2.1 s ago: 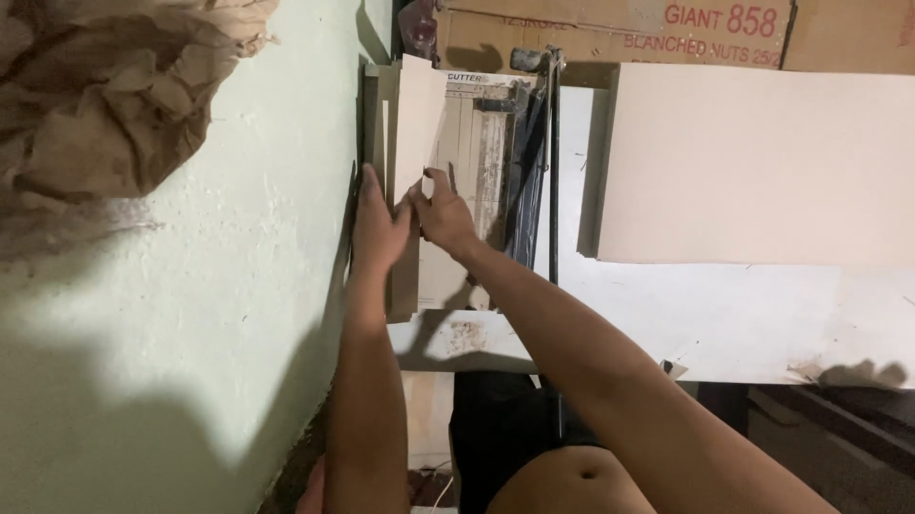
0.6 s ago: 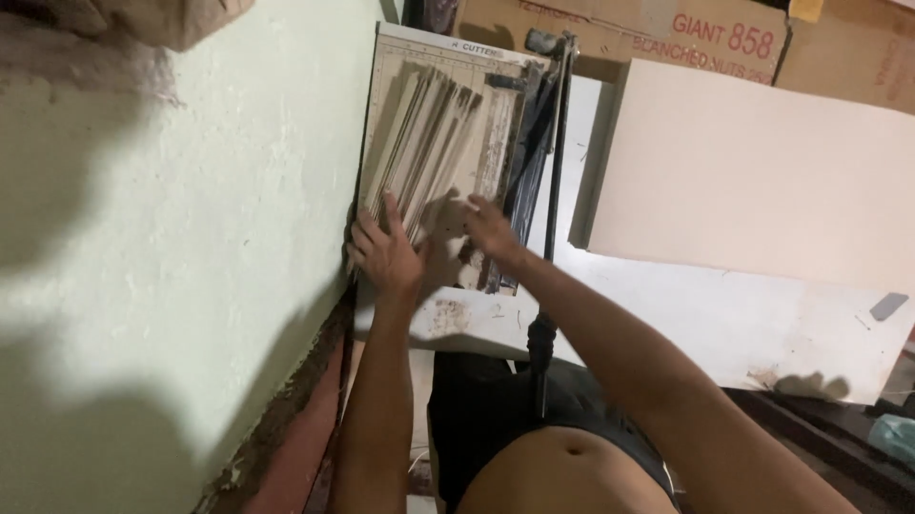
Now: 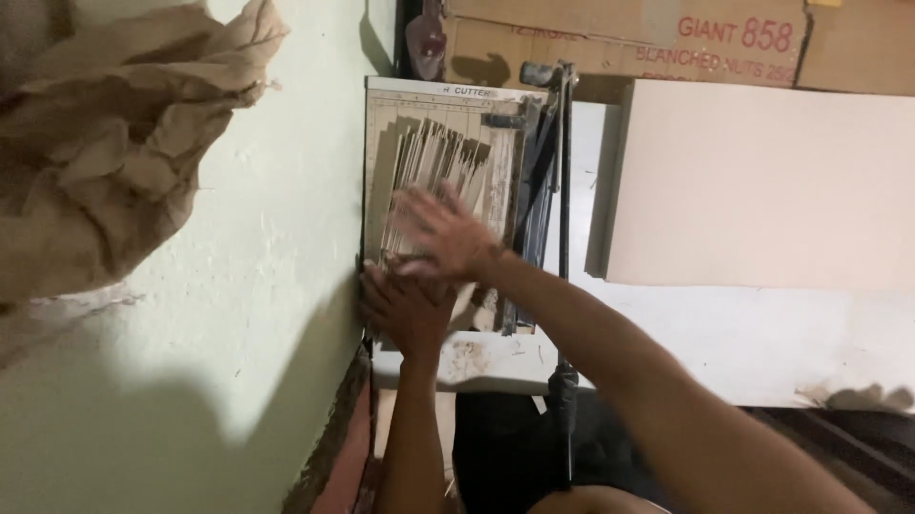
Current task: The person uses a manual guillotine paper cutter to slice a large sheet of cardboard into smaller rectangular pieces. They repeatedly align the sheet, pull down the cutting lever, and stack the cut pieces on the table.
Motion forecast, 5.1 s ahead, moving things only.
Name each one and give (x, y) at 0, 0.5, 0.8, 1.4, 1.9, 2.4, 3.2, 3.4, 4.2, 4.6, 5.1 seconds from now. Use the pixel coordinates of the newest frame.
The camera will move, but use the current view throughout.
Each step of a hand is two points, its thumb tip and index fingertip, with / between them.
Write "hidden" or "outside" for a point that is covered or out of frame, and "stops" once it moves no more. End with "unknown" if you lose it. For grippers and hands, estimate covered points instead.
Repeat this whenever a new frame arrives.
bundle of cardboard strips: (432, 197) (435, 196) (435, 234) (429, 273) (433, 252) (435, 277) (433, 232) (425, 240) (435, 214) (444, 282) (443, 226)
left hand: (445, 277)/(386, 259) (450, 280)/(391, 245) (468, 289)/(395, 239) (466, 288)/(376, 214) (488, 292)/(386, 200) (472, 257)/(419, 207) (457, 279)/(392, 250) (457, 279)/(393, 248) (462, 287)/(386, 238) (468, 296)/(434, 262) (462, 293)/(385, 253)
right hand: (396, 278)/(372, 227) (405, 254)/(384, 214) (471, 245)/(483, 187) (452, 362)/(413, 200) (457, 210)/(406, 146) (381, 411)/(363, 239) (449, 227)/(437, 155) (431, 247)/(417, 185) (467, 253)/(463, 160) (447, 347)/(405, 224) (533, 260)/(521, 153)

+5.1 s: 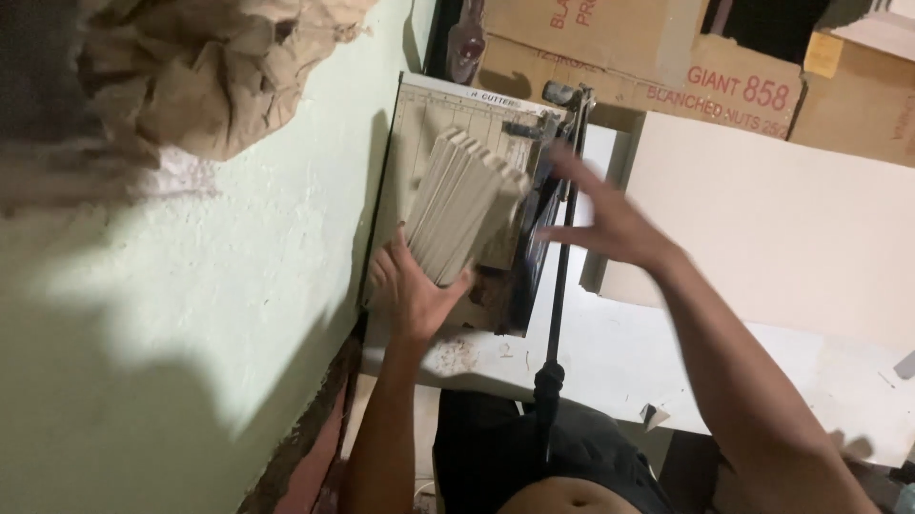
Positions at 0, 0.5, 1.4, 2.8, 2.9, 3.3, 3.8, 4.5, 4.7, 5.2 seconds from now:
bundle of cardboard strips: (457, 211) (435, 220) (505, 302) outside outside outside outside outside stops
left hand: (466, 277)/(399, 229) (458, 263)/(399, 228) (527, 328)/(467, 287) outside outside outside outside outside outside/(701, 505) outside/(602, 486)
right hand: (541, 248)/(545, 147) (657, 409)/(693, 346) outside outside outside outside outside outside outside outside

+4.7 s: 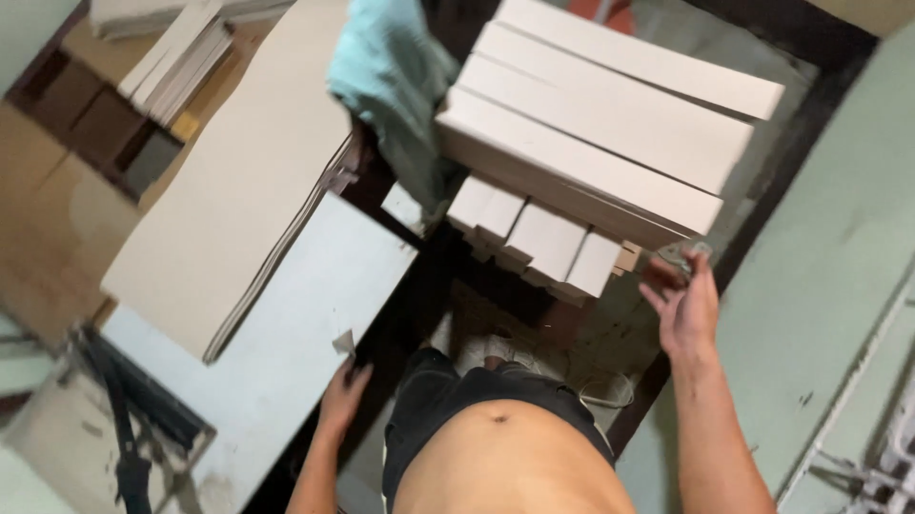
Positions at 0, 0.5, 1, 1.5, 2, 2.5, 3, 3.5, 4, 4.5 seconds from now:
left hand: (370, 367)/(354, 363) (353, 444)/(343, 429) (284, 503)/(281, 500) outside (282, 508)/(286, 499) (376, 448)/(370, 435) (394, 420)/(386, 407) (391, 396)/(384, 386) outside outside/(275, 512)
right hand: (705, 256)/(683, 249) (586, 369)/(586, 375) (439, 404)/(453, 392) (376, 436)/(398, 412) (436, 444)/(452, 428) (566, 429)/(571, 425) (584, 430)/(584, 434) (568, 398)/(572, 395) (512, 371)/(524, 361) (381, 407)/(405, 388)

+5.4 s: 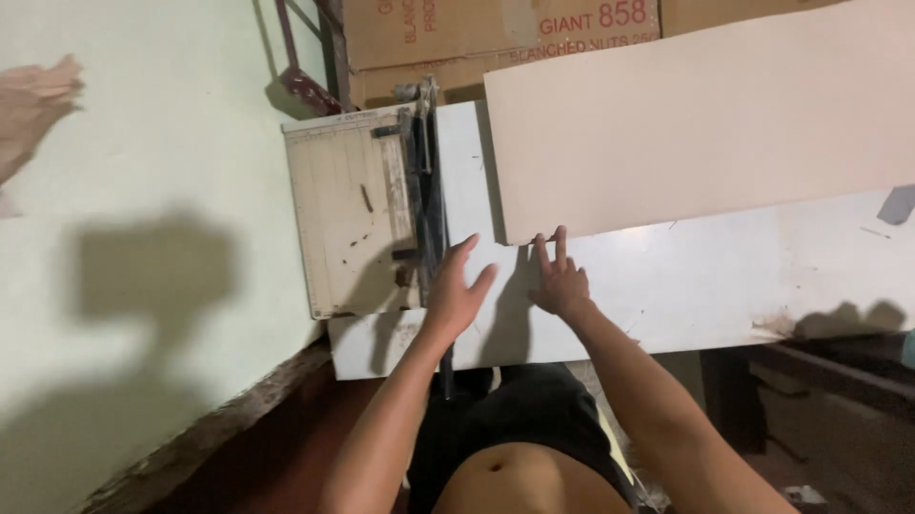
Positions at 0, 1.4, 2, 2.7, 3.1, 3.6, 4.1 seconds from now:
large cardboard sheet: (708, 121) (753, 120) (788, 109) (841, 117) (851, 122) (758, 154) (668, 237)
left hand: (495, 266)/(476, 234) (513, 205)/(511, 205) (542, 206)/(518, 205) (544, 203)/(521, 202) (556, 198)/(552, 195) (387, 315)/(391, 312) (354, 390)/(358, 384)
right hand: (529, 294)/(541, 236) (591, 219)/(602, 233) (593, 216)/(596, 225) (606, 210)/(605, 220) (600, 214)/(591, 234) (589, 244)/(597, 251) (545, 304)/(555, 310)

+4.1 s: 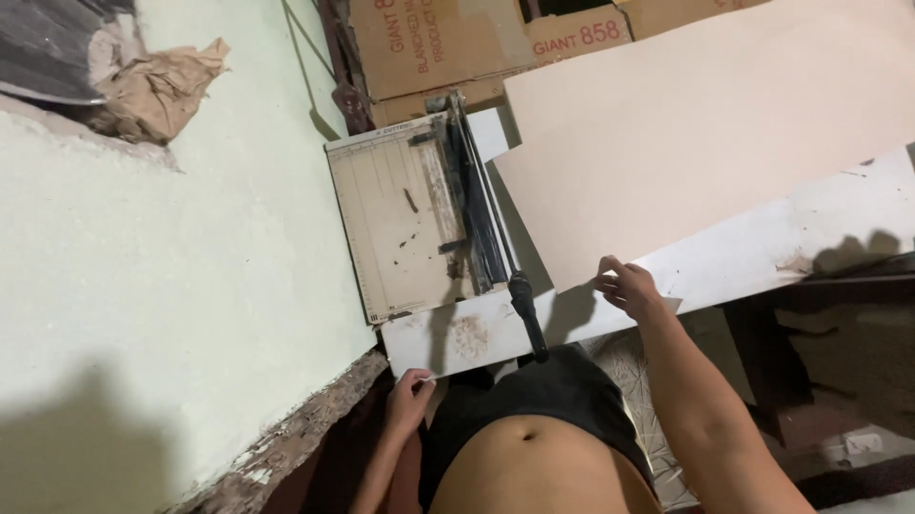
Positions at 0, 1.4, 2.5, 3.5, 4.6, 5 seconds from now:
large cardboard sheet: (722, 157) (651, 161) (667, 158) (640, 152) (647, 164) (647, 173)
cut cardboard strip: hidden hidden hidden hidden (446, 180) (396, 170)
left hand: (430, 380)/(431, 376) (403, 297)/(401, 310) (461, 273)/(450, 263) (485, 243)/(468, 201) (475, 269)/(466, 276) (456, 233)/(458, 208)
right hand: (606, 259)/(612, 268) (505, 196)/(501, 205) (547, 249)/(548, 252) (535, 247)/(538, 263) (588, 222)/(605, 246) (563, 241)/(564, 252)

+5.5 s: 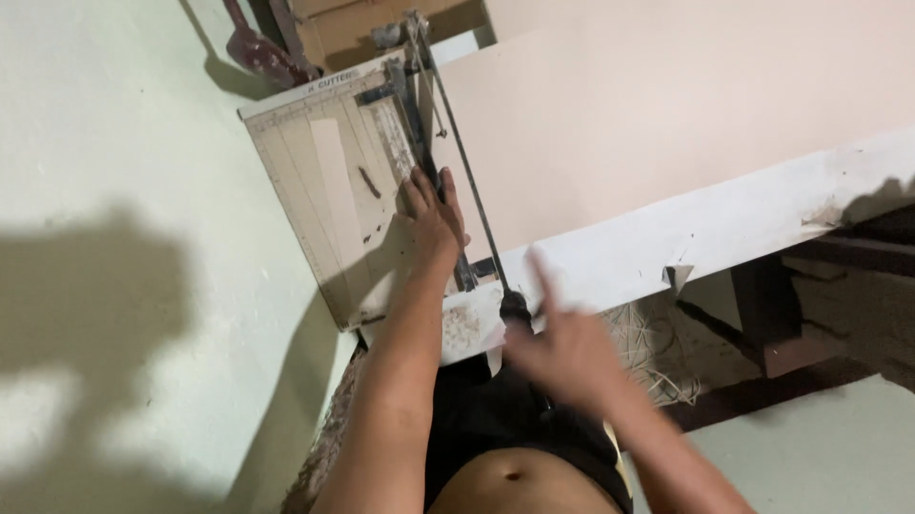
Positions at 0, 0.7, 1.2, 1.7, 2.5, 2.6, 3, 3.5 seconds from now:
large cardboard sheet: (672, 114) (711, 115) (689, 131) (696, 114) (701, 113) (695, 124) (689, 140) (670, 118)
cut cardboard strip: hidden (454, 177) (344, 199) (344, 199) (344, 199) hidden hidden hidden
cut cardboard strip: hidden hidden hidden hidden (381, 189) (348, 190) stops
left hand: (465, 238)/(443, 171) (502, 236)/(498, 248) (464, 243)/(445, 190) (470, 245)/(448, 173) (434, 278)/(426, 279) (420, 263)/(410, 252) (445, 224)/(440, 197) (471, 236)/(445, 173)
right hand: (500, 320)/(527, 250) (581, 233)/(615, 227) (570, 232)/(571, 230) (492, 348)/(518, 284) (606, 213)/(609, 221) (603, 228)/(606, 232) (592, 252)/(595, 250) (565, 230)/(564, 227)

